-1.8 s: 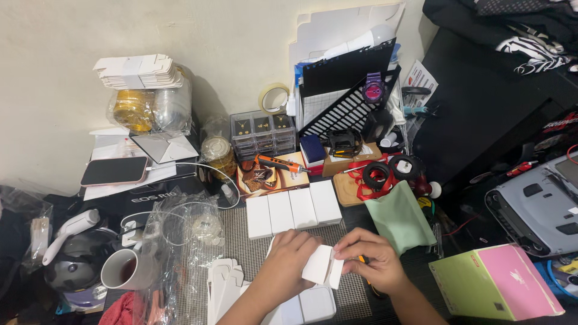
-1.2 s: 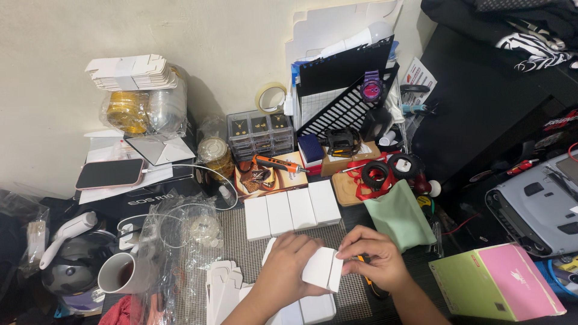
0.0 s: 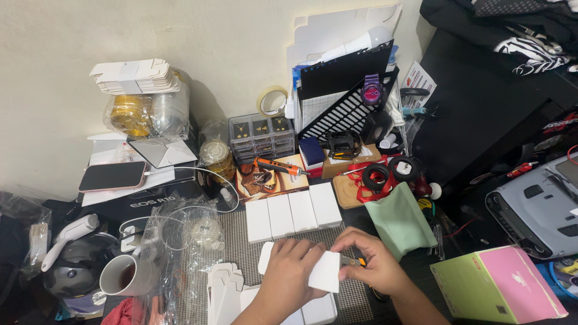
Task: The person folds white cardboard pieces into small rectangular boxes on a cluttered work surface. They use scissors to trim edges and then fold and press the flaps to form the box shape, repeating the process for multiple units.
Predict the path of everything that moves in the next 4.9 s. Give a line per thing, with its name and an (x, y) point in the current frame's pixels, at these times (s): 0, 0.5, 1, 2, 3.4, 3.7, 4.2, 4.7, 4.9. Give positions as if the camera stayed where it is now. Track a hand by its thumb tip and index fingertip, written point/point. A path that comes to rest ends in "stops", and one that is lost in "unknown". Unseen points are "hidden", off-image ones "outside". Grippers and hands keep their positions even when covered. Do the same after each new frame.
small white cardboard box: (318, 269) (319, 269) (321, 275) (323, 258) (319, 256) (325, 259) (328, 261) (328, 258) (330, 267)
left hand: (324, 292)/(324, 250) (325, 293)/(326, 249) (323, 295)/(330, 256) (336, 290)/(320, 232) (328, 277)/(310, 238) (320, 276)/(309, 236) (325, 279)/(313, 238) (332, 285)/(318, 240) (336, 304)/(331, 250)
right hand: (337, 279)/(334, 253) (336, 287)/(330, 254) (337, 282)/(332, 249) (329, 277)/(334, 229) (340, 284)/(339, 268) (337, 278)/(337, 271) (340, 276)/(338, 277) (342, 274)/(349, 266) (362, 254)/(356, 246)

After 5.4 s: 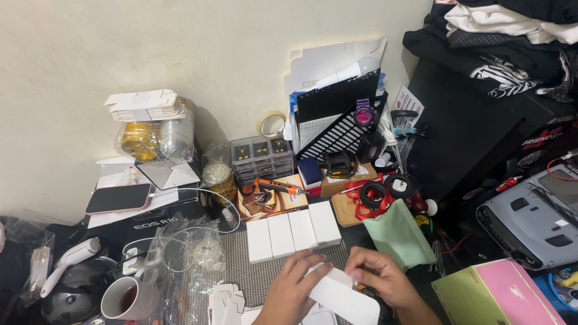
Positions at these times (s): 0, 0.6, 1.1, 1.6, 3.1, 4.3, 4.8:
small white cardboard box: (336, 291) (338, 290) (337, 287) (338, 290) (323, 270) (330, 284) (322, 282)
left hand: (321, 292)/(329, 264) (324, 298)/(327, 263) (329, 305)/(326, 265) (325, 302)/(327, 264) (329, 295)/(314, 251) (337, 308)/(339, 270) (334, 308)/(332, 262)
right hand: (354, 274)/(352, 276) (349, 274)/(346, 268) (354, 272)/(352, 265) (353, 278)/(356, 270) (346, 286)/(349, 280) (344, 265)/(337, 255) (350, 271)/(327, 262)

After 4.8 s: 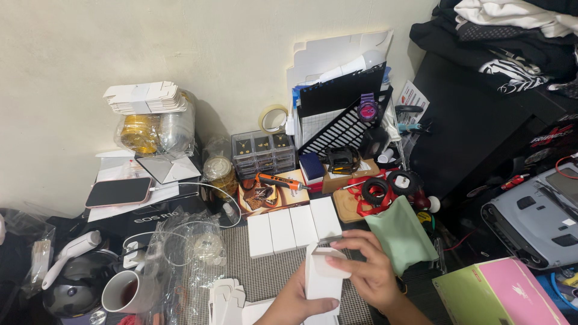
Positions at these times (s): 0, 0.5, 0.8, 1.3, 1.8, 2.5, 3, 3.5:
small white cardboard box: (323, 279) (317, 270) (325, 274) (330, 290) (326, 283) (324, 265) (326, 276) (325, 288)
left hand: (335, 306)/(333, 258) (330, 295)/(320, 252) (338, 297)/(319, 248) (320, 276)/(329, 262) (321, 272)/(321, 254) (317, 280)/(320, 271) (333, 300)/(314, 239) (332, 321)/(333, 278)
right hand: (352, 268)/(329, 259) (342, 272)/(322, 259) (349, 261)/(351, 245) (338, 268)/(341, 254) (334, 271)/(338, 249) (337, 273)/(335, 266) (344, 270)/(342, 263) (344, 291)/(334, 284)

